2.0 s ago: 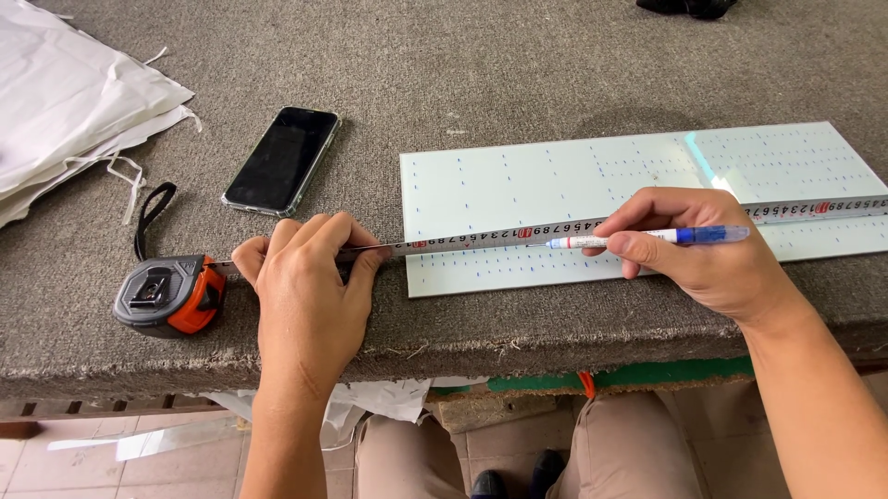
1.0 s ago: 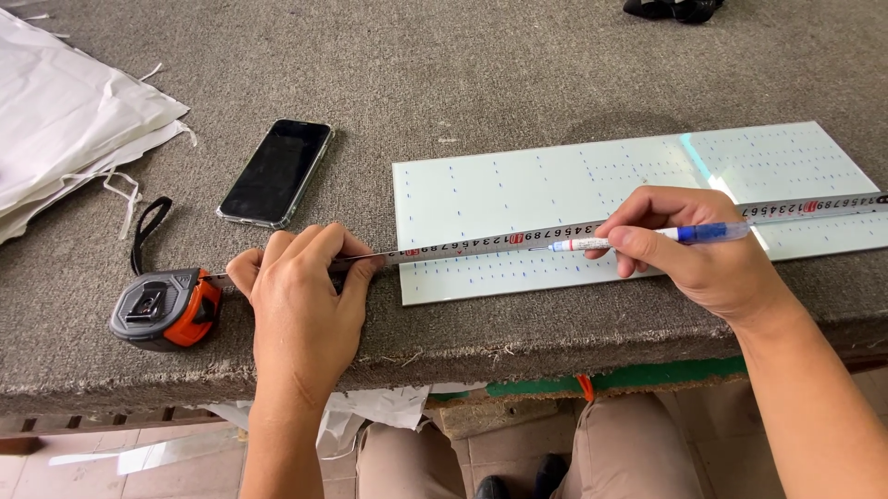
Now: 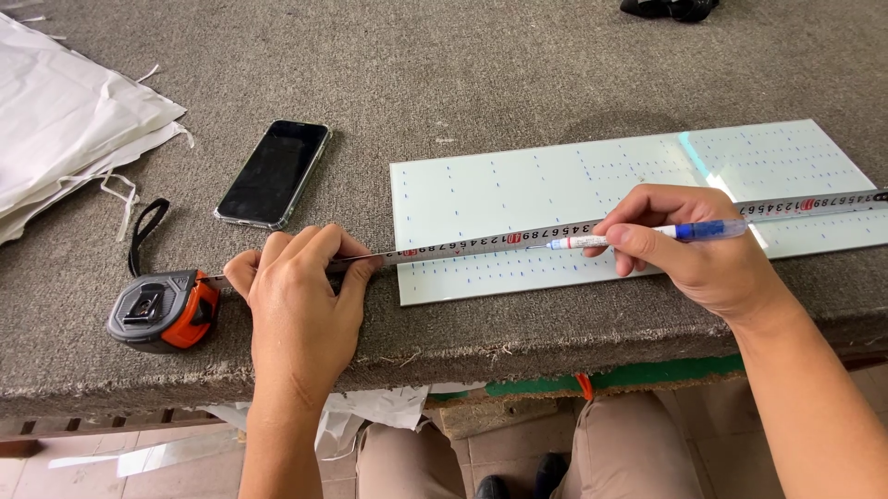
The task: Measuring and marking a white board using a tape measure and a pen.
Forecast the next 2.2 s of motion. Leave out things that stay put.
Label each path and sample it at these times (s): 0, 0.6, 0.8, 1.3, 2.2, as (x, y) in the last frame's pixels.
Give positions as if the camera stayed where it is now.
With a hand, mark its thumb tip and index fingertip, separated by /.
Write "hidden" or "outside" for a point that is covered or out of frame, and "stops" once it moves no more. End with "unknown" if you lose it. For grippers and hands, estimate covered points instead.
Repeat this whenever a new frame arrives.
blue and white pen: (644, 236) (653, 236) (653, 236) (653, 236) (666, 237)
right hand: (609, 236)/(603, 243) (617, 235)/(611, 242) (616, 235)/(610, 242) (617, 234)/(611, 243) (630, 236)/(624, 242)

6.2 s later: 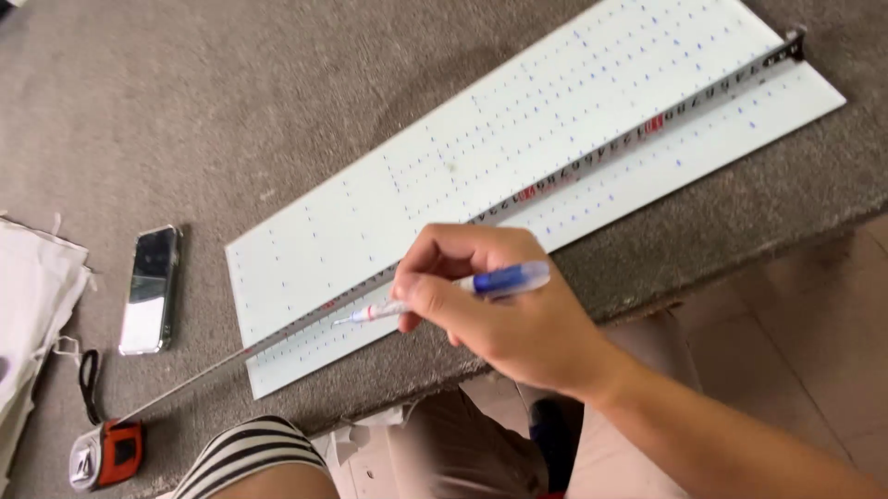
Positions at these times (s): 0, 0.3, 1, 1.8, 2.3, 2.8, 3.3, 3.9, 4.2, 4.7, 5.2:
blue and white pen: (444, 295) (452, 294) (442, 284) (473, 276) (441, 275) (446, 274) stops
left hand: (70, 436)/(58, 416) (89, 371)/(88, 350) outside (276, 294)/(274, 293) (324, 310)/(325, 305) (324, 297)/(325, 305) (332, 301)/(334, 301) (332, 300)/(329, 302) (331, 300)/(329, 302) (330, 299)/(324, 304) (326, 297)/(322, 305)
right hand: (392, 301)/(393, 319) (406, 289)/(410, 313) (407, 276)/(399, 286) (446, 275)/(445, 276) (418, 279)/(435, 283) (425, 279)/(435, 279) (436, 282)/(444, 276) (433, 281)/(443, 276) (433, 282)/(443, 279) (426, 275)/(447, 281) (425, 275)/(448, 281)

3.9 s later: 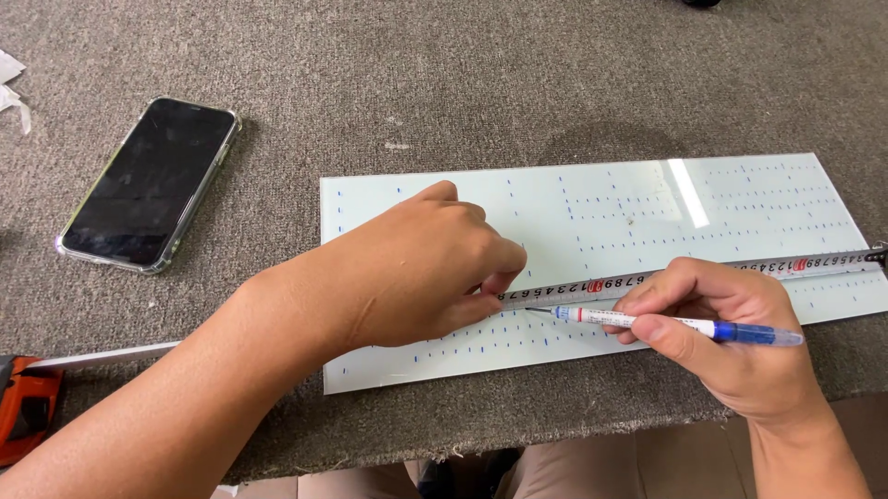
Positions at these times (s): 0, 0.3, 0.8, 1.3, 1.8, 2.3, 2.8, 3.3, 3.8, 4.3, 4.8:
blue and white pen: (669, 324) (671, 326) (686, 324) (684, 323) (684, 322) (688, 322) (705, 317) (695, 319) (695, 320) (707, 317) (707, 319)
right hand: (637, 324)/(641, 322) (639, 325)/(643, 325) (653, 317)/(661, 330) (648, 317)/(660, 330) (648, 318)/(659, 330) (656, 315)/(664, 328) (676, 307)/(682, 325) (659, 310)/(668, 329) (660, 311)/(667, 331) (676, 311)/(685, 323) (673, 312)/(682, 327)

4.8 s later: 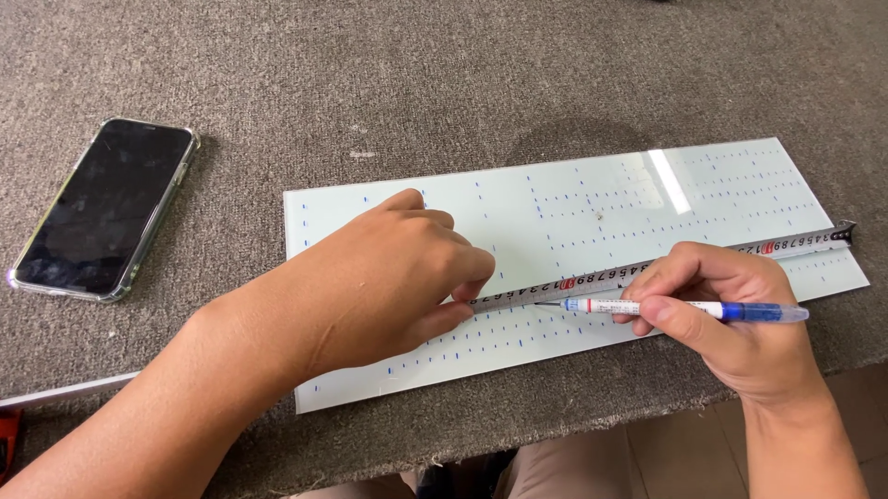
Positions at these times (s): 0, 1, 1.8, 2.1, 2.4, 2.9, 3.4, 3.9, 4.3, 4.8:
blue and white pen: (677, 309) (688, 306) (684, 306) (697, 303) (701, 304) (695, 306) (696, 306) (716, 303) (711, 303) (709, 303)
right hand: (644, 304)/(653, 318) (655, 302)/(661, 313) (652, 302)/(658, 313) (671, 295)/(678, 310) (670, 298)/(678, 316) (667, 303)/(668, 309) (666, 301)/(669, 311) (687, 294)/(689, 312) (679, 294)/(688, 313) (678, 294)/(687, 314)

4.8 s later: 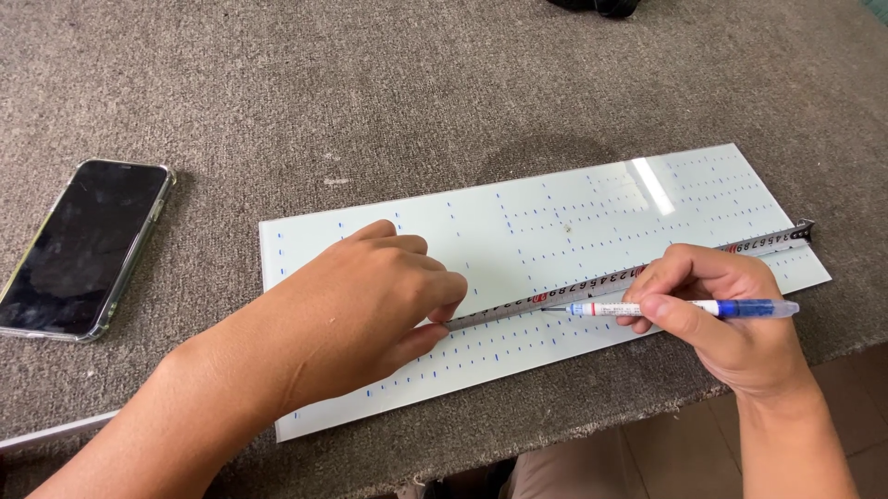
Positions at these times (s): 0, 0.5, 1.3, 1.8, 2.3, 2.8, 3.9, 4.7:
blue and white pen: (674, 308) (695, 304) (684, 307) (684, 307) (686, 308) (700, 305) (697, 305) (709, 304)
right hand: (645, 301)/(656, 320) (670, 298)/(672, 310) (656, 302)/(657, 313) (654, 301)/(656, 313) (659, 304)/(660, 314) (671, 298)/(681, 316) (667, 298)/(669, 312) (679, 302)/(681, 304)

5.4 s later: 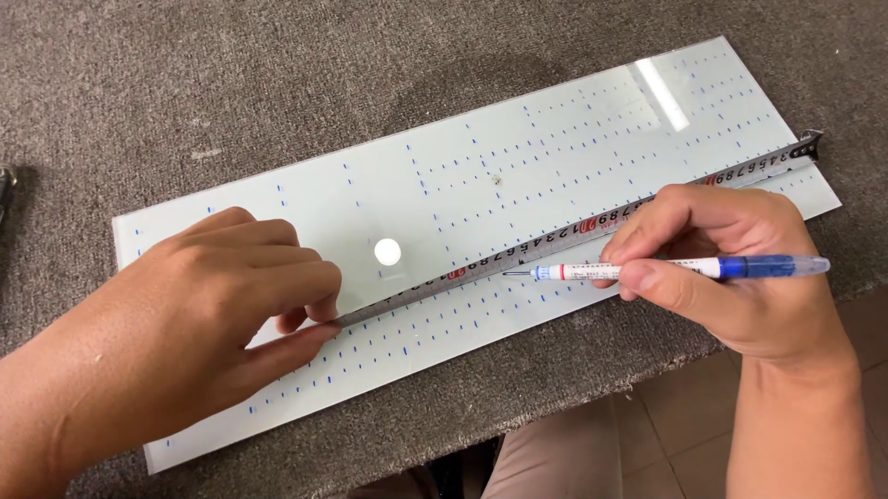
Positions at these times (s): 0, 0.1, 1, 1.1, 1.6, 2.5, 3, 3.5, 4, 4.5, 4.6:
blue and white pen: (672, 269) (671, 270) (667, 268) (666, 268) (679, 268) (865, 149) (832, 160) (792, 173) (741, 190) (678, 198) (685, 198)
orange and gray tape measure: (358, 316) (358, 317) (358, 317) (357, 318) (357, 316) (353, 334) (274, 368) (137, 404) (176, 417) (343, 333) (305, 340)
white board with blue marks: (472, 238) (472, 238) (472, 238) (472, 238) (472, 238) (472, 238) (421, 275) (365, 268) (332, 278) stops
left hand: (332, 329)/(313, 334) (332, 327)/(313, 336) (329, 325)/(310, 330) (330, 324)/(310, 333) (332, 327)/(312, 335) (330, 329)/(309, 337) (282, 339)/(277, 330) (119, 422)/(93, 425) (400, 297)/(369, 270) (340, 355)/(332, 317) (307, 351)/(310, 326)
right hand: (626, 274)/(634, 270) (625, 274)/(633, 270) (621, 270)/(629, 269) (620, 272)/(630, 271) (641, 267)/(642, 269) (804, 112)/(849, 128) unknown

